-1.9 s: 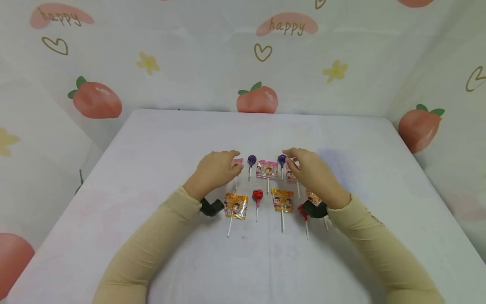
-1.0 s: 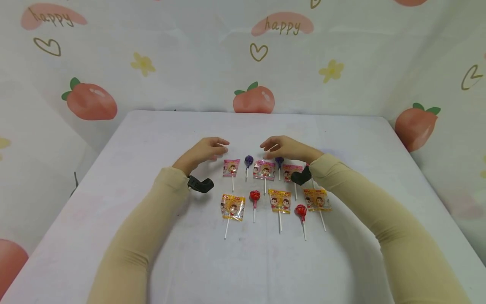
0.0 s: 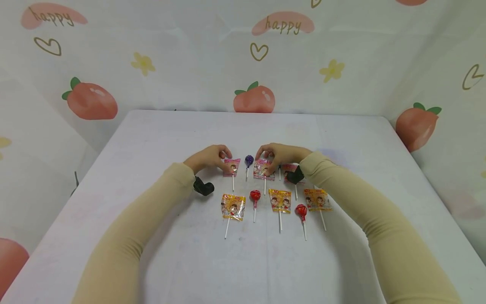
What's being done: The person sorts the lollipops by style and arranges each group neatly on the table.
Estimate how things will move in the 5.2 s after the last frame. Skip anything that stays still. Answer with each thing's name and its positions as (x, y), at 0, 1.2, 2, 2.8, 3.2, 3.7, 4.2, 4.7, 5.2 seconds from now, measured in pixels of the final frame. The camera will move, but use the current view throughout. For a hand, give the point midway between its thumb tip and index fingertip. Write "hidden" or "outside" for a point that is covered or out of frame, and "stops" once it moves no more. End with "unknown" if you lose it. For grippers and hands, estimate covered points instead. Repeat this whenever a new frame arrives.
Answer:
pink flat wrapped lollipop: (232, 169) (231, 169) (227, 156) (224, 136) (228, 128) (235, 133) (235, 136) stops
left hand: (229, 166) (227, 166) (225, 152) (217, 130) (220, 121) (228, 128) (228, 131) (229, 134) (230, 138)

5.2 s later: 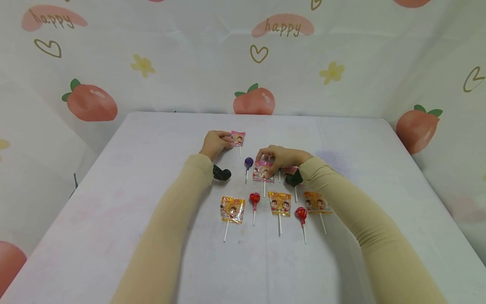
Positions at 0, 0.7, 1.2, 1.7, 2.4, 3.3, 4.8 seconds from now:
pink flat wrapped lollipop: (264, 173) (263, 173) (263, 173) (264, 168) (263, 159) (267, 125) (259, 133)
right hand: (258, 170) (259, 170) (258, 170) (262, 165) (262, 155) (267, 115) (262, 127)

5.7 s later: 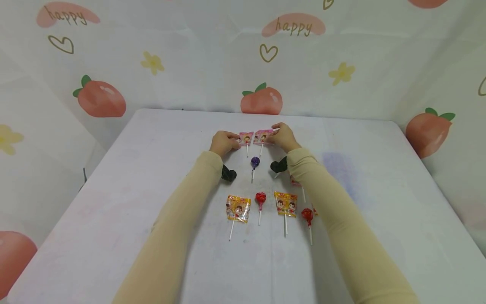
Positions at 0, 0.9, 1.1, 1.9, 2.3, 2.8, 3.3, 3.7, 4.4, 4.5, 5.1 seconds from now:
right hand: (267, 132) (265, 137) (265, 137) (265, 137) (265, 137) (266, 137) (273, 122) (289, 112) (306, 145) (307, 150) (305, 169)

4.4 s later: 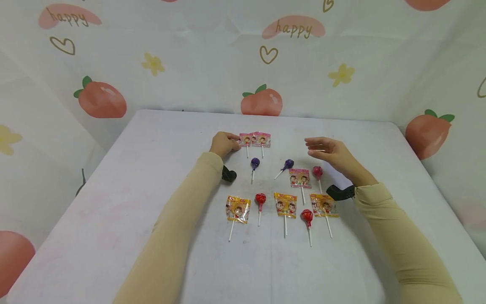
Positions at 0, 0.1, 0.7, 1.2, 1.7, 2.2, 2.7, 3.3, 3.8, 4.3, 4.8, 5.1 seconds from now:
pink flat wrapped lollipop: (300, 180) (300, 180) (300, 180) (300, 180) (298, 180) (298, 179) (303, 174) (304, 166) (300, 156) (297, 130) (285, 119) (281, 125)
right hand: (306, 146) (307, 152) (305, 170) (302, 168) (301, 175) (300, 178) (306, 172) (307, 163) (304, 150) (302, 124) (290, 114) (285, 119)

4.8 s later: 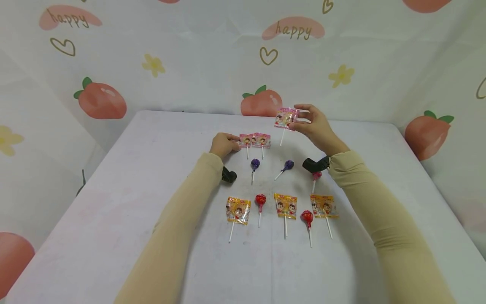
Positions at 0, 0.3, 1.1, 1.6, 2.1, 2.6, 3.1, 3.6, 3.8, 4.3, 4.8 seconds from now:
pink flat wrapped lollipop: (286, 120) (282, 125) (280, 140) stops
right hand: (290, 115) (285, 120) (285, 134) (284, 136) (284, 139) (284, 140) (284, 141) (283, 142) (283, 142) (284, 142) (287, 130)

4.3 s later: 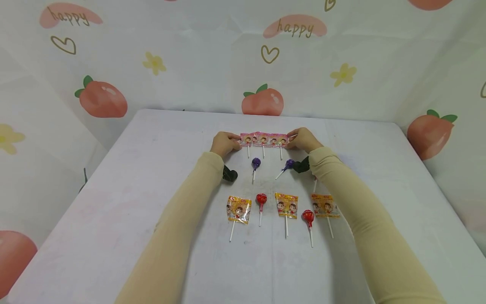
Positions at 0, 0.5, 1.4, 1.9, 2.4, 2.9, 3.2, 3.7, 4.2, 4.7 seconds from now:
right hand: (285, 141) (288, 129) (315, 164) (336, 187) (340, 202) (332, 206) (328, 207) (325, 209) (321, 210) (321, 208)

